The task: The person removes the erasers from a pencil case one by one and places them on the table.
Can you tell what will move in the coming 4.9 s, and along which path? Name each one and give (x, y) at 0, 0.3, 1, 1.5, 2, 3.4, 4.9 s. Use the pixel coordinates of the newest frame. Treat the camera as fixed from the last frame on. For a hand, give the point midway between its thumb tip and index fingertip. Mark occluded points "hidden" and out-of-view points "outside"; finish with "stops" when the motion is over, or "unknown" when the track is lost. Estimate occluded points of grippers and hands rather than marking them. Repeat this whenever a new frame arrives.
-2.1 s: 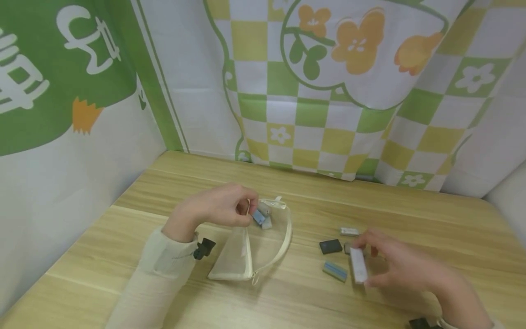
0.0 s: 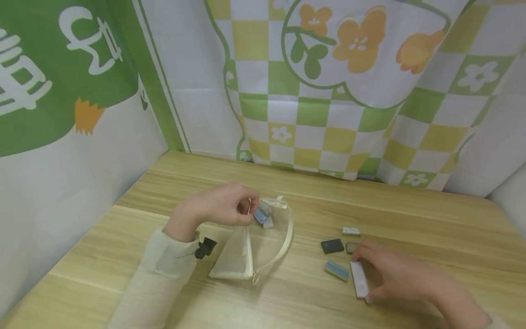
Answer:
right hand: (346, 276) (346, 276) (347, 276) (345, 261) (326, 240) (266, 230) (252, 222)

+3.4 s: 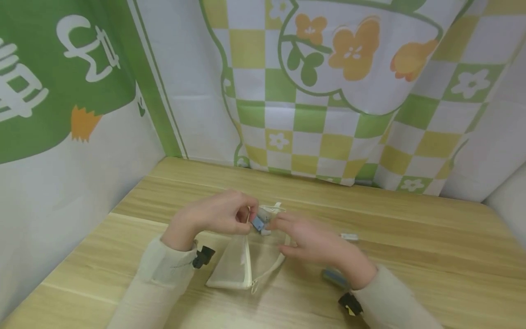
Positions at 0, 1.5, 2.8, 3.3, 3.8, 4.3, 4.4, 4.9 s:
rounded grey eraser: (264, 216) hidden hidden hidden hidden hidden hidden (261, 235)
right hand: (264, 236) (250, 228) (253, 229) (249, 227) (250, 229) (253, 231) stops

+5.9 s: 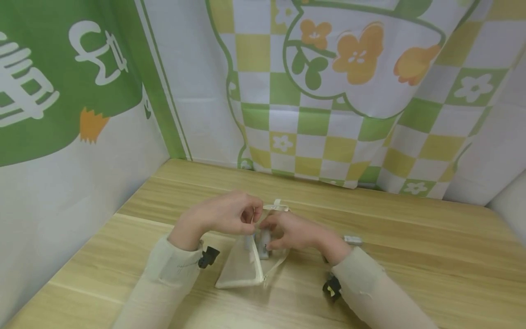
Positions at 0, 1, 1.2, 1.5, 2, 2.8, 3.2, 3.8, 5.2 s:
rounded grey eraser: (265, 237) (268, 235) (269, 235) (270, 235) (275, 233) (286, 237) (288, 241) (297, 238) (323, 228)
right hand: (257, 236) (259, 233) (258, 233) (260, 233) (265, 232) (274, 235) (277, 240) (287, 238) (311, 228)

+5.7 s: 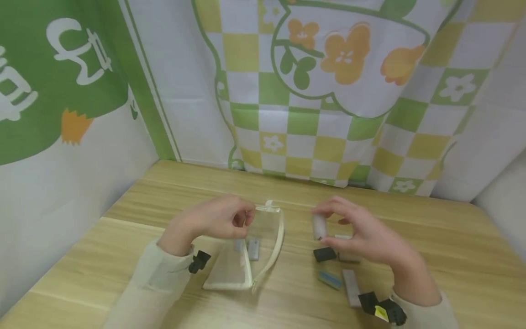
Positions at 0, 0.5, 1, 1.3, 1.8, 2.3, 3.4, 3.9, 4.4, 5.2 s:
rounded grey eraser: (319, 226) (325, 225) (338, 218) (352, 219) (370, 226) (381, 236) (379, 262) (380, 274) (373, 281) (370, 284)
right hand: (308, 225) (314, 225) (325, 218) (337, 218) (355, 224) (367, 234) (367, 260) (366, 272) (359, 279) (355, 282)

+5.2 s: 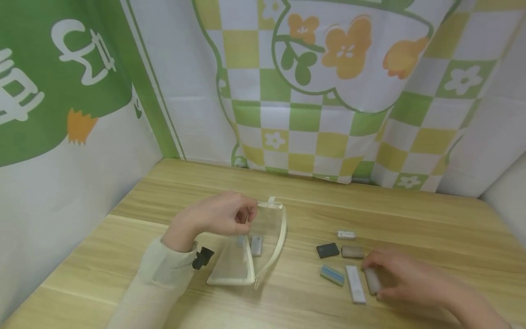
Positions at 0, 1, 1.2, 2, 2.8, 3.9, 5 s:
right hand: (358, 278) (357, 278) (358, 272) (320, 240) (277, 231) (251, 239) (249, 246)

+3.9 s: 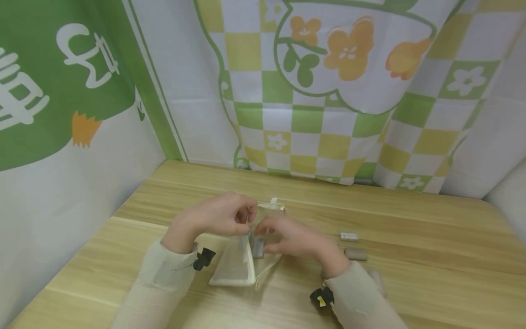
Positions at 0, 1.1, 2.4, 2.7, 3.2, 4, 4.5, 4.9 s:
small white sleeved eraser: (258, 248) (259, 250) (261, 259) (261, 259) (261, 257) (262, 254) (269, 248) (275, 242)
right hand: (254, 241) (252, 248) (258, 257) (256, 257) (257, 255) (257, 253) (265, 247) (270, 242)

